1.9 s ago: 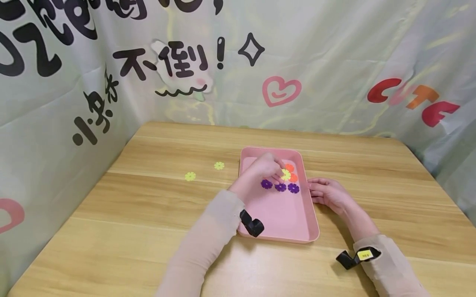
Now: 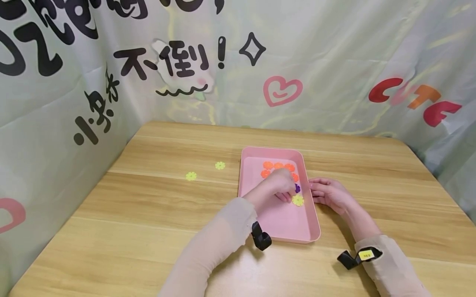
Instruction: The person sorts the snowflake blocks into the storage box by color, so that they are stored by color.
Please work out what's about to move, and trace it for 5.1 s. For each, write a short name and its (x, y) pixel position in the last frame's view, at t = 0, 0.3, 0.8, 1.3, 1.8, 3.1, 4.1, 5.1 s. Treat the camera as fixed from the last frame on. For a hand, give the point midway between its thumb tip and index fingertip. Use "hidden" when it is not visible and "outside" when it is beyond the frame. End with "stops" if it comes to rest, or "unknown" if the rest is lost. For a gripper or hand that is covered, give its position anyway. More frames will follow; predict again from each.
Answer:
yellow snowflake block: (220, 165) (220, 165) (220, 165) (220, 165) (221, 166) (221, 165) (265, 165) (284, 192)
left hand: (298, 194) (297, 190) (265, 165) (227, 158) (223, 161) (222, 162) (268, 162) (288, 192)

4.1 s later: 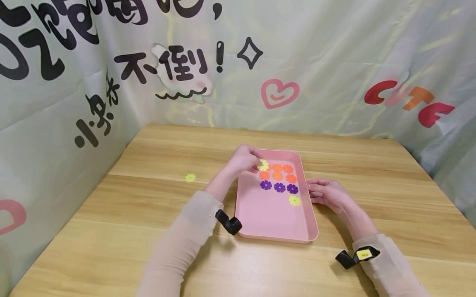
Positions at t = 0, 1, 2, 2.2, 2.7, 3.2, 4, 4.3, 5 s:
yellow snowflake block: (263, 166) (282, 192) (282, 198) stops
left hand: (266, 163) (285, 192) (283, 195) (282, 196) (278, 187) (246, 170) (191, 169) (192, 175) (193, 177)

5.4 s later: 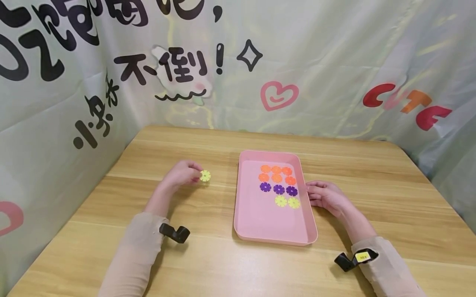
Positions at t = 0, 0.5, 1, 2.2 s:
yellow snowflake block: (205, 176) (236, 168) (266, 173) (266, 197)
left hand: (205, 174) (238, 167) (267, 171) (266, 193)

